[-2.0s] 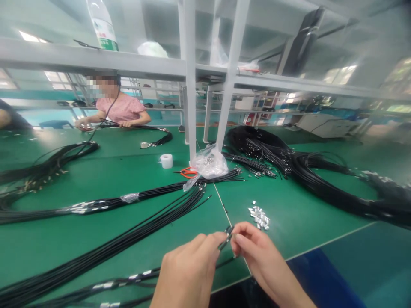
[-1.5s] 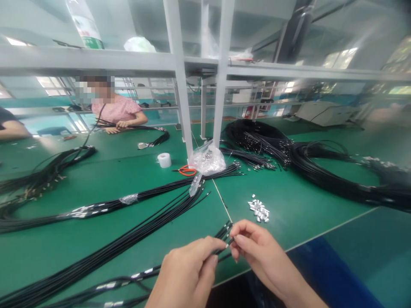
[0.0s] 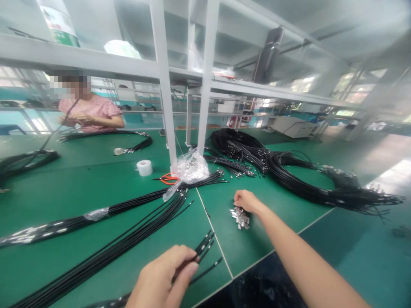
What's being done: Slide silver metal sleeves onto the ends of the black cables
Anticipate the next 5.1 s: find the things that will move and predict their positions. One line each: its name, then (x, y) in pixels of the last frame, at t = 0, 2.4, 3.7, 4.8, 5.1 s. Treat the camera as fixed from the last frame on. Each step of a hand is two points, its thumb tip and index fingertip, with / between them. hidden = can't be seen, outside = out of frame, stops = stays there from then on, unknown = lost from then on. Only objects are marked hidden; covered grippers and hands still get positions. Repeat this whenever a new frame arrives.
black cable: (202, 248) (166, 291) hidden hidden hidden
black cable: hidden hidden (114, 302) outside (194, 254)
silver metal sleeve: hidden hidden (219, 240) (204, 257) hidden
left hand: (198, 261)/(199, 269) (90, 304)/(97, 297) (192, 263)/(206, 255) (177, 284)/(176, 292) (192, 272)/(194, 276)
right hand: (232, 197)/(233, 197) (213, 249)/(212, 243) (221, 231)/(219, 231) (207, 250)/(206, 261) (209, 238)/(204, 240)

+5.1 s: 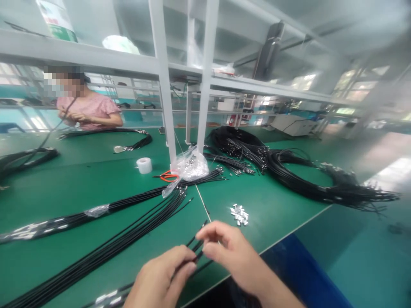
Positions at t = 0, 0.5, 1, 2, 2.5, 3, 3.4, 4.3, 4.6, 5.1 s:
black cable: (193, 247) (124, 286) (114, 302) outside outside (157, 291) hidden hidden hidden hidden
black cable: hidden hidden hidden hidden hidden hidden (112, 243) (105, 262) (112, 296) (110, 297)
silver metal sleeve: hidden hidden (222, 223) (200, 266) hidden hidden hidden hidden hidden hidden
silver metal sleeve: hidden hidden hidden hidden hidden hidden hidden (215, 214) (221, 223) (221, 232)
left hand: (191, 264)/(193, 269) (193, 255)/(196, 263) (191, 263)/(206, 250) (193, 273)/(200, 254) (204, 281)/(201, 282) (77, 301)/(85, 297) (102, 252)/(99, 259) (177, 227)/(186, 214) (189, 255)/(205, 237) (184, 257)/(203, 243)
right hand: (208, 232)/(203, 233) (230, 199)/(234, 200) (223, 215)/(222, 219) (199, 261)/(200, 267) unknown

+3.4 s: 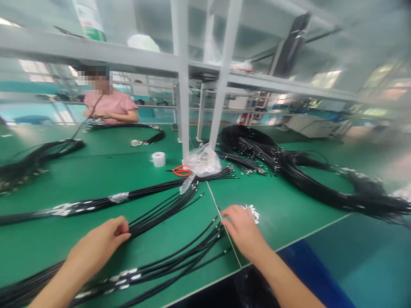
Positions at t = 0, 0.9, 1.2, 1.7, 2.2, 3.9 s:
black cable: (134, 226) (135, 239) (141, 268) (138, 269) (132, 278) hidden
silver metal sleeve: hidden (228, 210) (235, 218) (236, 226) (219, 234) hidden
left hand: (126, 233)/(123, 239) (195, 217)/(202, 206) (206, 243)/(220, 229) (201, 245)/(217, 235) (204, 246)/(213, 226) (125, 216)/(128, 220)
right hand: (226, 221)/(223, 219) (229, 209)/(227, 208) (238, 220)/(239, 221) (237, 224)/(237, 223) (223, 227)/(220, 228) (248, 202)/(245, 204)

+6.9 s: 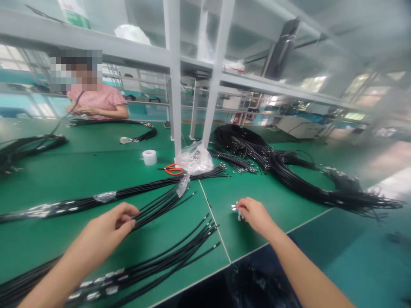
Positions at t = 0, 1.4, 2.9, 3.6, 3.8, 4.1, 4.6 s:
black cable: (135, 216) (128, 277) (132, 271) (125, 285) (122, 289) (118, 290) outside
silver metal sleeve: (235, 207) (214, 241) hidden hidden hidden hidden hidden
silver metal sleeve: hidden hidden hidden (216, 232) (213, 239) (204, 246) (181, 252)
left hand: (134, 221)/(134, 219) (199, 251)/(213, 232) (199, 240)/(204, 242) (199, 251)/(214, 242) (200, 252)/(210, 233) (201, 251)/(208, 231) (182, 261)/(178, 260)
right hand: (241, 207)/(238, 210) (213, 241)/(213, 245) (229, 204)/(230, 204) (219, 228)/(221, 231) (214, 236)/(217, 236) (206, 243)/(207, 243) (214, 226)/(216, 237)

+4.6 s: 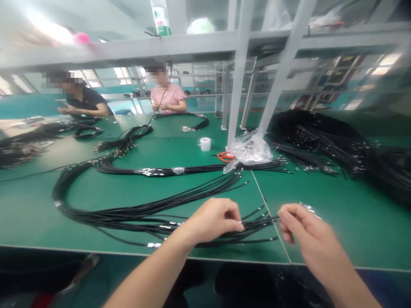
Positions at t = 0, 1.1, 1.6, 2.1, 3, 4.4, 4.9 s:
black cable: hidden (200, 175) (233, 191) (207, 223) (206, 222) (184, 223) (206, 218)
silver metal sleeve: hidden hidden hidden (293, 214) (289, 215) (264, 219) hidden
left hand: (244, 229)/(239, 228) (199, 180)/(196, 177) (235, 199)/(235, 193) (262, 226)/(275, 221) (257, 225)/(273, 225) (258, 225)/(257, 228) (259, 222)/(263, 230)
right hand: (282, 211)/(281, 223) (300, 198)/(303, 200) (291, 199)/(290, 200) (292, 213)/(295, 213) (289, 217)/(288, 214) (272, 210)/(271, 219) (291, 194)/(287, 200)

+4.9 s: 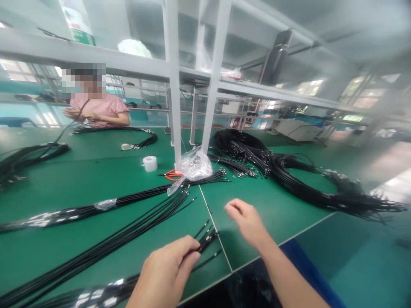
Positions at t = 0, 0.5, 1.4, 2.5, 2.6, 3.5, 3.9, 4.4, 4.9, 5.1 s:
black cable: (132, 279) (131, 284) (121, 297) (130, 299) (134, 292) hidden hidden hidden hidden hidden
black cable: hidden hidden hidden hidden hidden (142, 224) (115, 251) (131, 282) (129, 280) (126, 281)
silver metal sleeve: hidden hidden (217, 247) outside (113, 297) hidden hidden hidden hidden hidden
silver metal sleeve: hidden hidden hidden hidden hidden hidden hidden (223, 238) (217, 244) (215, 247)
left hand: (198, 253)/(203, 262) (196, 251)/(202, 252) (195, 262)/(210, 254) outside (104, 282)/(110, 275) (137, 228)/(134, 236) (178, 225)/(181, 218) (202, 255)/(215, 250) (196, 256)/(206, 253) (196, 257)/(201, 257)
right hand: (226, 209)/(225, 216) (229, 199)/(232, 203) (218, 241)/(215, 245) (213, 237)/(214, 250) (215, 235)/(215, 237) (238, 209)/(241, 209) (223, 218)/(222, 219) (226, 240)/(225, 236) (217, 245)/(216, 246) (214, 250)/(213, 250)

